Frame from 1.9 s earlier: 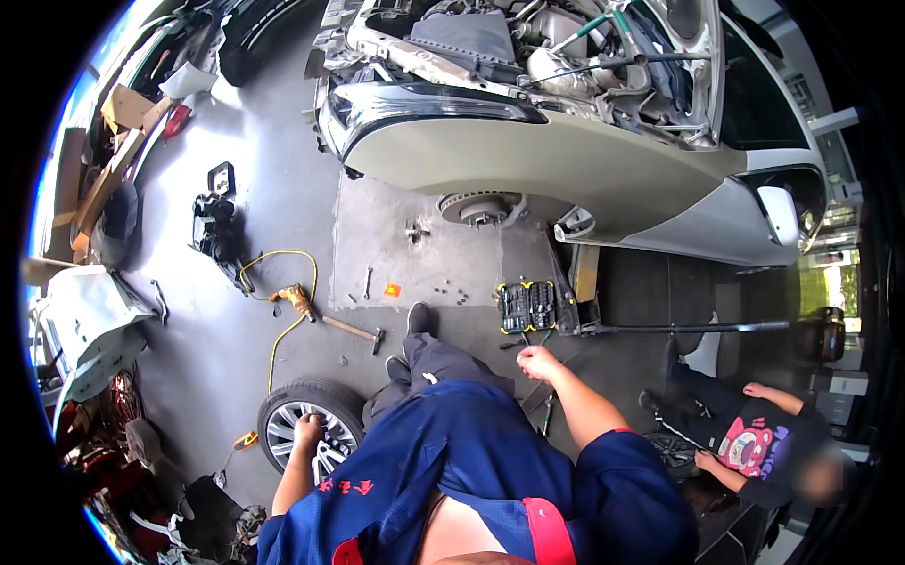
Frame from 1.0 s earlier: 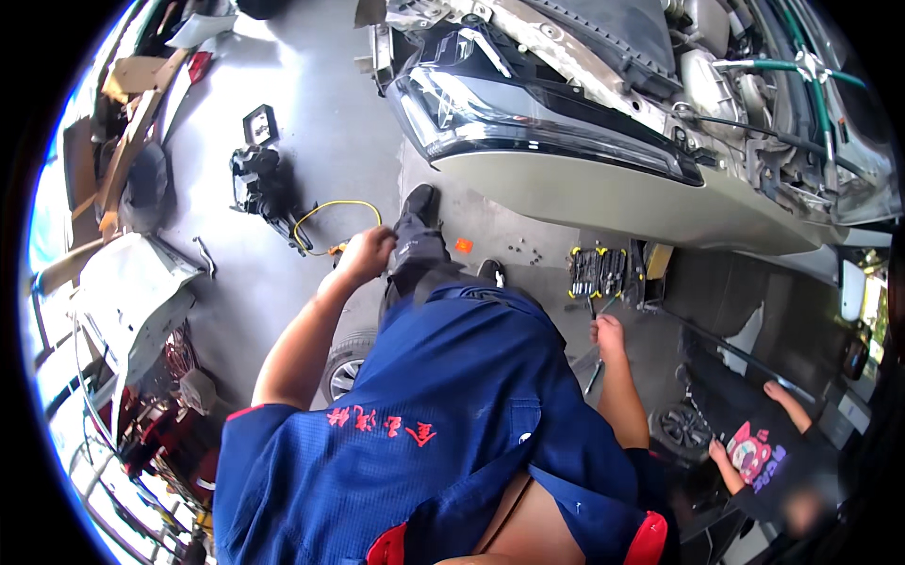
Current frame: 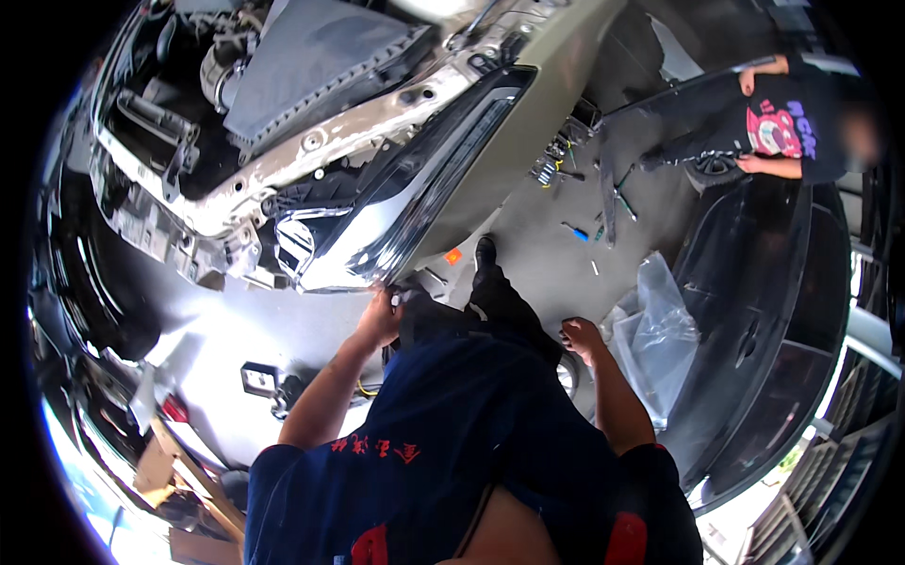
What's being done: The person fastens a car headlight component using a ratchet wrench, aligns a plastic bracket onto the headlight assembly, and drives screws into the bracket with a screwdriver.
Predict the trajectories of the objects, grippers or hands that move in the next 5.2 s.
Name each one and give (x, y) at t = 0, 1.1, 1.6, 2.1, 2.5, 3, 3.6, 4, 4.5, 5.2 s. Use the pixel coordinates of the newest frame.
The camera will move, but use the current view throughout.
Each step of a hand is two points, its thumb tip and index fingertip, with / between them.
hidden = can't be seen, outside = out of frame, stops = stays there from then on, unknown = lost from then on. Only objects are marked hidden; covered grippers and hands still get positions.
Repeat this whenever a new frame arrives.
black plastic bracket: (555, 380) (555, 380) (555, 380) (555, 380) (555, 380) (545, 378) (522, 274) (472, 257) (462, 253) (423, 246)
left hand: (404, 306)/(395, 290) (424, 265)/(422, 264) (457, 255)/(457, 246) (419, 309)/(415, 304) (470, 367)/(464, 365) (462, 361)/(456, 361) (486, 282)/(479, 264) (439, 268)/(444, 265) (415, 249)/(436, 251) (396, 268)/(400, 263)
right hand: (562, 325)/(558, 328) (556, 291)/(549, 292) (411, 425)/(407, 425) (495, 414)/(489, 412) (512, 377)/(513, 378) (530, 383)/(525, 387) (512, 285)/(498, 299) (518, 246)/(484, 248) (472, 241)/(464, 236) (441, 246)/(437, 237)

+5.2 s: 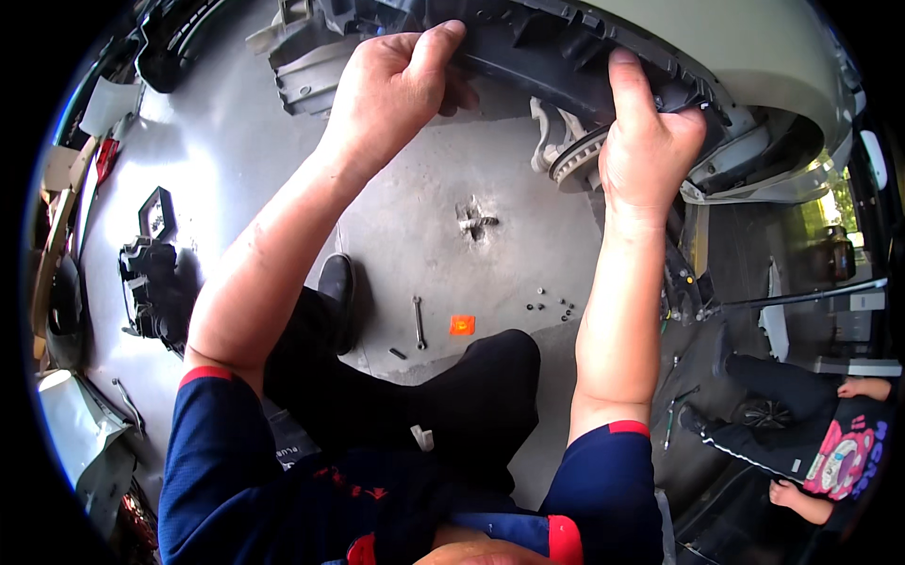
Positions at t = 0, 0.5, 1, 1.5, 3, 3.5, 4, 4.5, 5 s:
black plastic bracket: (559, 59) (538, 67) (530, 78) (541, 78) (534, 60) (541, 53) (526, 63) (565, 260) (529, 368)
left hand: (465, 30)/(464, 77) (443, 30)/(409, 75) (427, 1)/(407, 17) outside/(427, 18) (429, 20)/(404, 41) (439, 17)/(408, 39) outside/(422, 28) (444, 139)/(433, 145) unknown
right hand: (618, 58)/(621, 43) (619, 39)/(633, 34) (613, 33)/(617, 32) (633, 23)/(627, 27) (599, 66)/(595, 60) (614, 60)/(618, 45) (626, 48)/(625, 32) (587, 273)/(595, 262) (531, 380)/(529, 383)

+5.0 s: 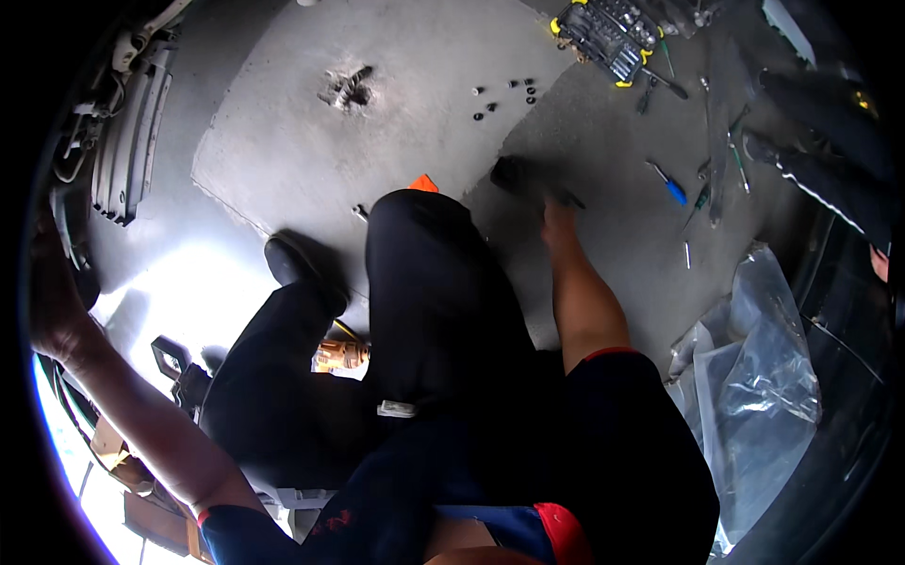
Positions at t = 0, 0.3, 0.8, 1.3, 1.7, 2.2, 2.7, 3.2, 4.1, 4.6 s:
ratchet wrench with green and black handle: (645, 96) (645, 96) (645, 96) (645, 96) (645, 96) (607, 192) (567, 170) (386, 267) (415, 273) (372, 264)
deep metal socket: (387, 273) (387, 273) (387, 273) (387, 273) (387, 273) (387, 273) (387, 273) (383, 267) (366, 244) hidden
right hand: (545, 192)/(547, 194) (561, 197)/(562, 195) (502, 293)/(506, 290) (610, 197)/(621, 190) (614, 112)/(633, 100) (598, 208)/(614, 203) (564, 163)/(552, 145) (392, 233)/(375, 220) (418, 208)/(371, 207) (354, 207)/(337, 207)

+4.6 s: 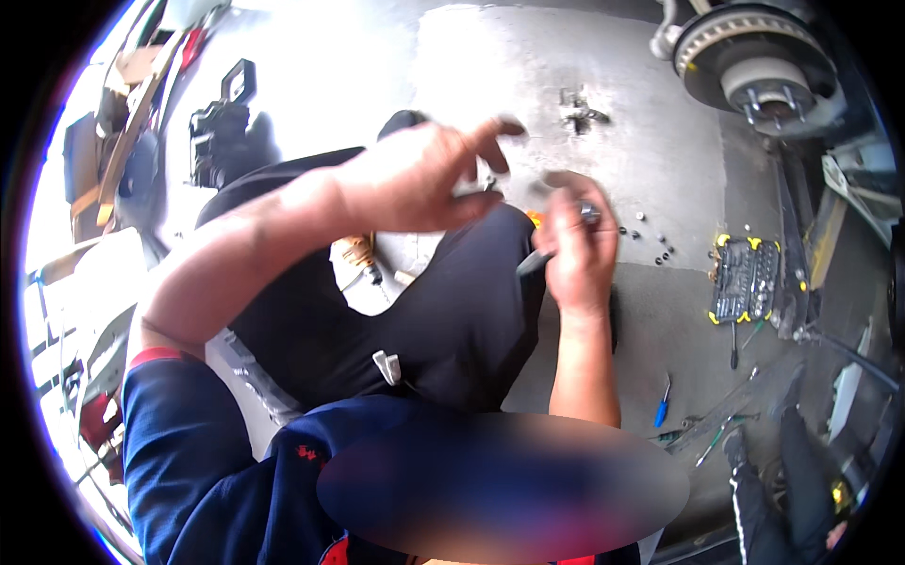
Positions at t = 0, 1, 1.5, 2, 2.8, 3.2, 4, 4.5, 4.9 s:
ratchet wrench with green and black handle: (557, 242) (604, 362) (648, 296) (578, 289) (415, 187) (421, 189) (459, 148) (441, 154) (513, 169)
deep metal socket: hidden hidden (690, 302) (588, 287) (433, 186) (439, 189) (478, 148) (462, 152) (524, 162)
car wheel with silver alloy rim: hidden hidden (414, 485) (390, 458) (378, 441) (366, 405) (357, 374) (358, 381) (365, 391)
left hand: (477, 190)/(499, 159) (528, 312)/(570, 276) (669, 268)/(653, 275) (559, 272)/(548, 260) (400, 183)/(387, 174) (403, 191)/(390, 182) (442, 154)/(429, 146) (421, 167)/(413, 160) (486, 174)/(476, 165)
right hand: (571, 196)/(552, 178) (603, 319)/(627, 278) (435, 484)/(431, 482) (367, 415)/(368, 411) (334, 382)/(351, 390) (317, 333)/(343, 338) (312, 290)/(337, 302) (322, 291)/(336, 297) (321, 345)/(330, 339)

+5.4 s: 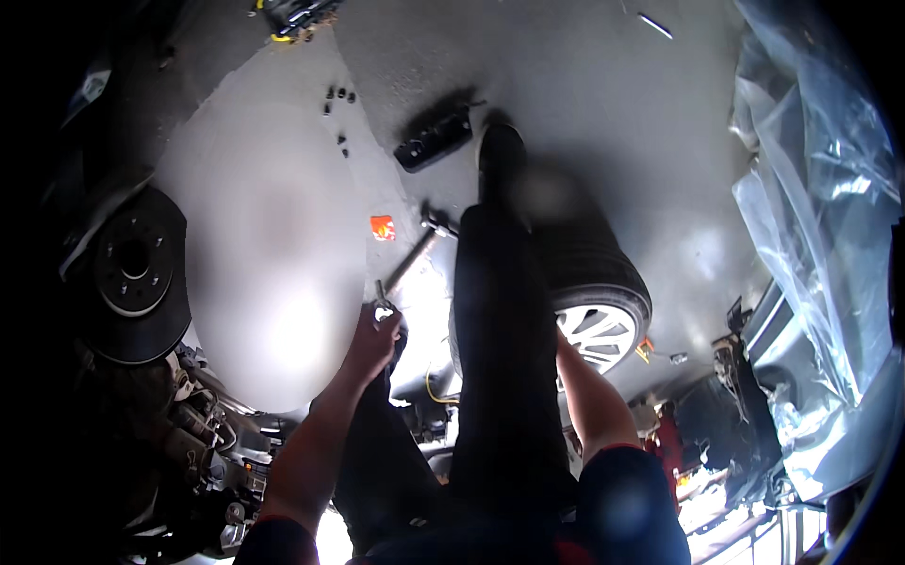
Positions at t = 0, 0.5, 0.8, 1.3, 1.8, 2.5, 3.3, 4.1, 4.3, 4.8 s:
ratchet wrench with green and black handle: (383, 314) (348, 307) (336, 279) (278, 399) (277, 520) (259, 516) (288, 514) (252, 514) (250, 515) (282, 514)
deep metal socket: (380, 291) (339, 290) (311, 324) (259, 400) (265, 523) (244, 522) (255, 534) (241, 518) (239, 518) (254, 532)
car wheel with silver alloy rim: (577, 325) (532, 313) hidden hidden hidden hidden hidden hidden hidden hidden
left hand: (397, 312)/(392, 318) (359, 309)/(356, 309) (347, 285)/(349, 278) (280, 412)/(286, 384) (285, 528)/(279, 512) (261, 506)/(232, 503) (246, 508)/(254, 504) (237, 508)/(228, 502) (239, 509)/(229, 504) (249, 516)/(242, 508)
right hand: (529, 326)/(534, 315) (535, 284)/(544, 272) (541, 226)/(549, 215) (551, 290)/(557, 272) (283, 519)/(275, 513) (253, 523)/(246, 514) (255, 536)/(263, 528) (256, 513)/(250, 504) (253, 515)/(243, 508) (252, 534)/(261, 527)

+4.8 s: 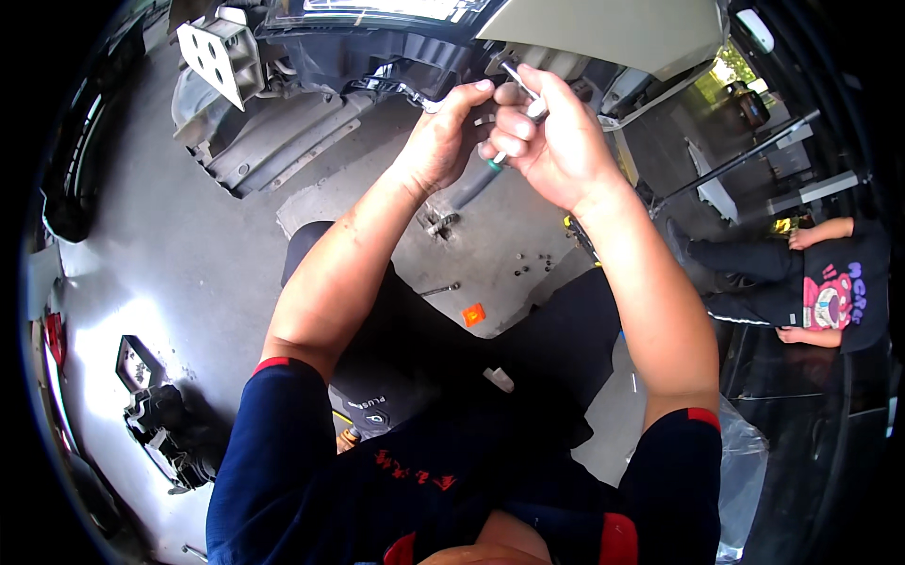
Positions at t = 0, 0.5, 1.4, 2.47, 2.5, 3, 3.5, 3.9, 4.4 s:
ratchet wrench with green and black handle: (501, 158) (500, 165) (542, 100) (517, 159) (500, 163) (539, 102) (504, 161) (540, 92) (509, 161)
left hand: (484, 83)/(513, 99) (476, 88)/(506, 99) (484, 87)/(509, 86) (473, 73)/(513, 85) (472, 74)/(514, 86) (472, 73)/(512, 79) (471, 74)/(513, 80) (462, 71)/(510, 83) (491, 80)/(524, 87)
right hand: (523, 73)/(510, 97) (506, 71)/(505, 111) (506, 82)/(528, 97) (504, 84)/(505, 96) (507, 85)/(493, 96) (513, 70)/(532, 99) (517, 67)/(506, 94) (501, 74)/(525, 87) (521, 62)/(503, 95)

